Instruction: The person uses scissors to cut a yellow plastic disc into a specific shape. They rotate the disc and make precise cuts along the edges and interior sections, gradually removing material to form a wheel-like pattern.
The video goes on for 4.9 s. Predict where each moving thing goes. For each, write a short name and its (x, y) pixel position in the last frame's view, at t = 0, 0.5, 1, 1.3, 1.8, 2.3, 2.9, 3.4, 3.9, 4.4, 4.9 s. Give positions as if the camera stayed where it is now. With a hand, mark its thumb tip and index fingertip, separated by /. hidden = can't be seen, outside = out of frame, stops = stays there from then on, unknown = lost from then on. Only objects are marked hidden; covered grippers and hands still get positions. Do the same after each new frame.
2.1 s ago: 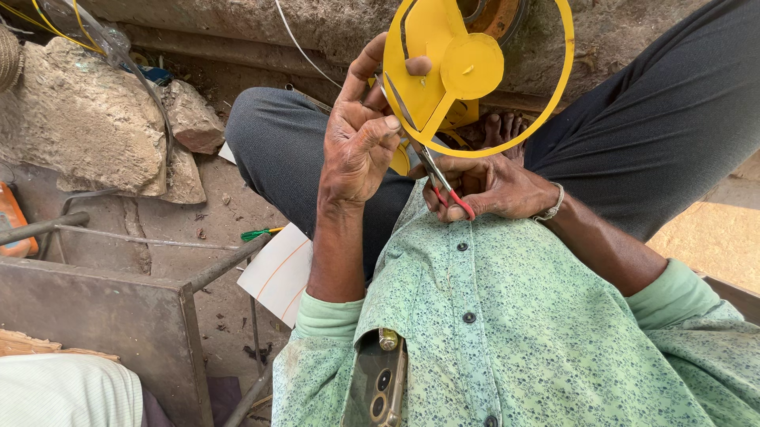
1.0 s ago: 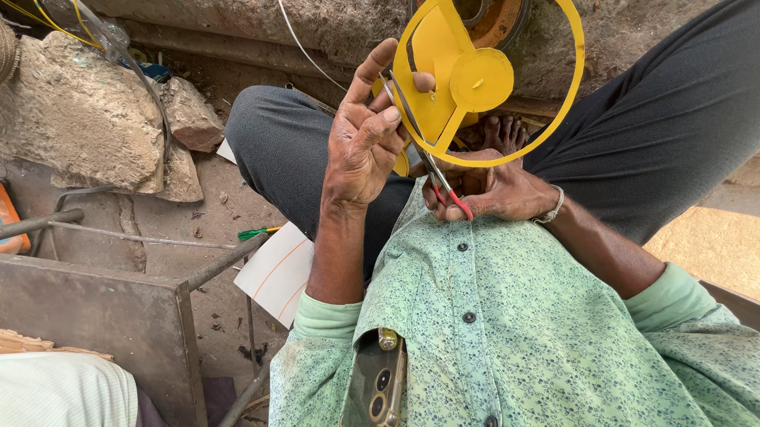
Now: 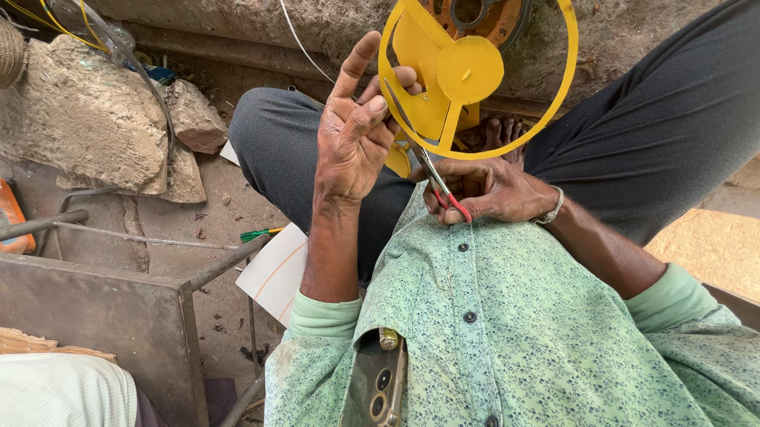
yellow plastic wheel cutout: (470, 70) (483, 91) (479, 75) (471, 73) (484, 91) (481, 73) (486, 94) (480, 68) (398, 49) (379, 80) (408, 114)
red-handled scissors: (426, 163) (427, 161) (428, 160) (426, 164) (429, 159) (427, 157) (429, 157) (427, 156) (407, 160) (474, 81) (465, 87)
left hand: (380, 106)/(373, 42) (394, 116)/(388, 55) (394, 118)/(385, 59) (375, 106)/(364, 43) (390, 108)/(381, 53) (388, 110)/(377, 50) (396, 117)/(386, 62) (398, 122)/(384, 61) (348, 99)/(333, 65) (314, 105)/(312, 88) (347, 110)/(349, 101)
right hand: (449, 224)/(416, 175) (448, 222)/(416, 178) (445, 220)/(417, 175) (445, 224)/(414, 178) (445, 224)/(420, 178) (441, 218)/(416, 174) (446, 223)/(426, 181) (437, 216)/(416, 172) (435, 222)/(413, 178) (453, 151)/(457, 107) (439, 140)/(452, 83)

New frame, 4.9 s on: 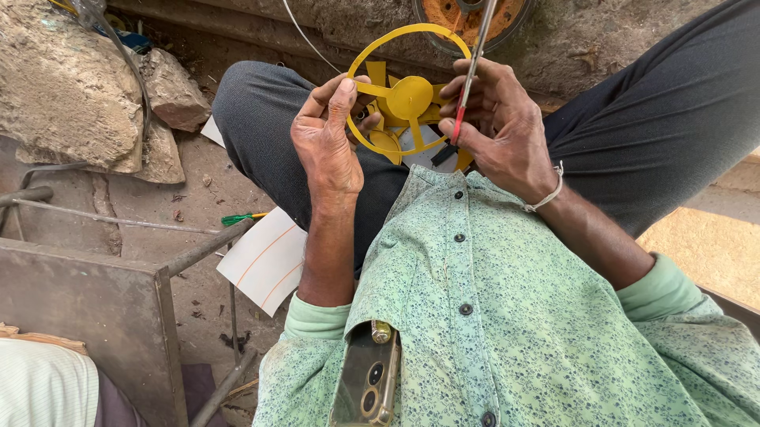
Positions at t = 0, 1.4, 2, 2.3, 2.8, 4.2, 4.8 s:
yellow plastic wheel cutout: (410, 97) (340, 66) (358, 74) (361, 69) (324, 62) (363, 98) (368, 90)
red-handled scissors: (471, 71) (407, 139) (401, 153) (399, 144) (409, 139) (404, 153) (407, 152)
left hand: (346, 90)/(348, 80) (334, 90)/(328, 70) (352, 94)/(348, 79) (353, 89)/(353, 74) (315, 80)/(313, 63) (345, 101)/(346, 79) (351, 96)/(352, 72)
right hand: (441, 126)/(457, 67) (422, 218)/(398, 165) (427, 224)/(394, 175) (420, 212)/(395, 166) (424, 204)/(405, 159) (427, 206)/(409, 162) (429, 207)/(406, 157)

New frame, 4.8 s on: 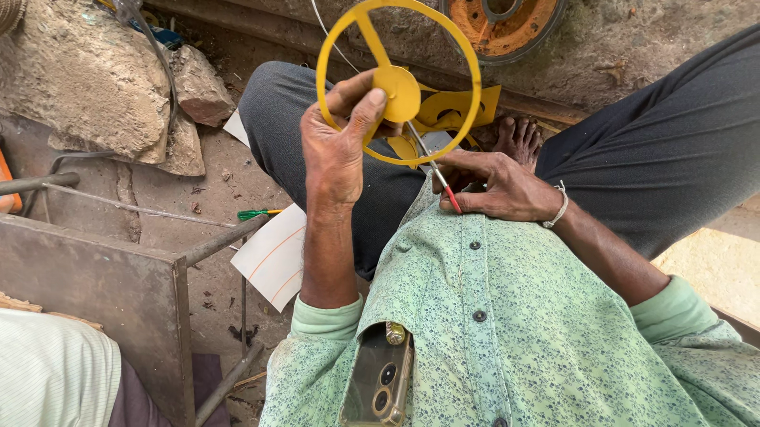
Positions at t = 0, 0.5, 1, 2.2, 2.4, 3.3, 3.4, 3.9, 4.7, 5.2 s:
yellow plastic wheel cutout: (395, 93) (392, 90) (396, 95) (427, 95) (441, 116) (428, 125) (430, 124) (448, 100) (445, 103) (461, 105)
red-handled scissors: (427, 157) (426, 155) (428, 159) (438, 147) (443, 149) (435, 157) (436, 155) (449, 137) (445, 139) (452, 133)
left hand: (379, 98)/(381, 75) (375, 94)/(377, 72) (379, 98)/(385, 78) (415, 108)/(404, 90) (427, 127)/(421, 114) (392, 74)/(396, 60) (392, 68)/(396, 62) (376, 82)/(386, 81) (417, 105)/(404, 80) (428, 117)/(422, 105)
right hand: (447, 212)/(426, 162) (445, 213)/(428, 164) (446, 214)/(430, 175) (449, 210)/(434, 156) (447, 210)/(436, 149) (449, 215)/(432, 156) (450, 215)/(433, 155) (452, 208)/(437, 148) (452, 209)/(435, 151) (456, 202)/(442, 145)

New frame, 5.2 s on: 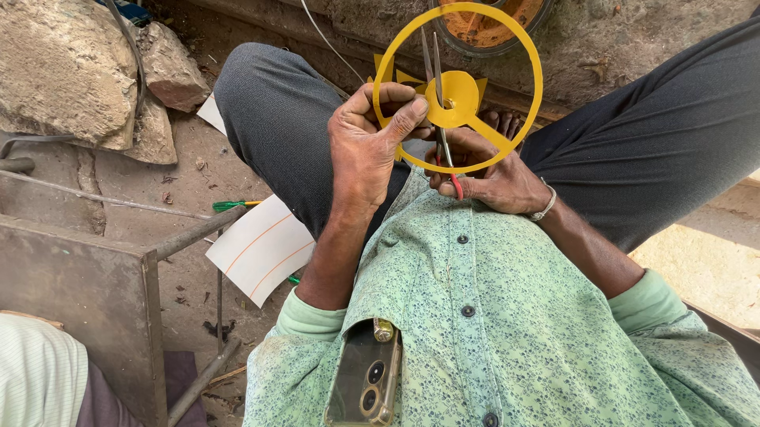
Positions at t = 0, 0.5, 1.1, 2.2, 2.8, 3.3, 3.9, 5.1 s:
yellow plastic wheel cutout: (452, 97) (437, 107) (420, 123) (439, 92) (446, 83) (446, 70) (443, 65) (455, 83)
red-handled scissors: (441, 126) (429, 140) (424, 156) (439, 142) (443, 137) (441, 129) (440, 126) (446, 136)
left hand: (419, 107)/(413, 96) (400, 59)/(373, 2) (463, 111)/(480, 73) (454, 59)/(463, 39) (455, 46)/(458, 19) (446, 32)/(459, 8) (432, 33)/(439, 5) (495, 31)/(479, 7)
right hand: (443, 195)/(429, 138) (439, 205)/(417, 146) (439, 211)/(412, 159) (444, 203)/(424, 158) (445, 200)/(424, 143) (443, 197)/(423, 144) (445, 189)/(423, 146) (452, 197)/(429, 136)

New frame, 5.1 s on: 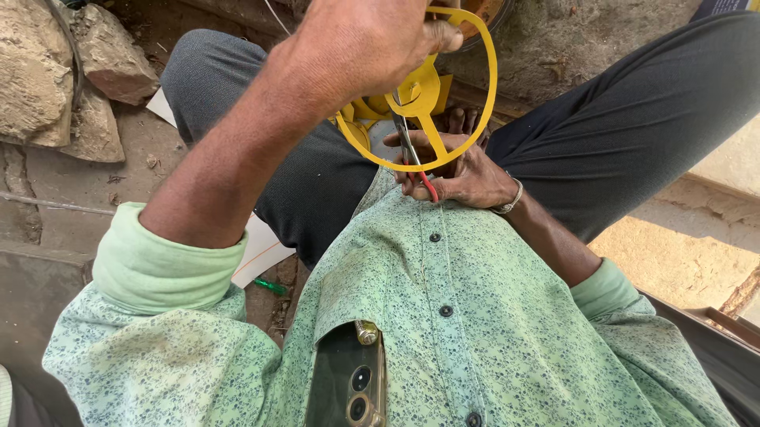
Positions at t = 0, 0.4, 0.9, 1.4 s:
yellow plastic wheel cutout: (414, 88) (415, 84) (423, 73) (434, 54)
red-handled scissors: (406, 140) (406, 133) (411, 128) (417, 117)
left hand: (452, 39)/(437, 15) (447, 29)/(432, 14) (443, 14)/(431, 7) outside

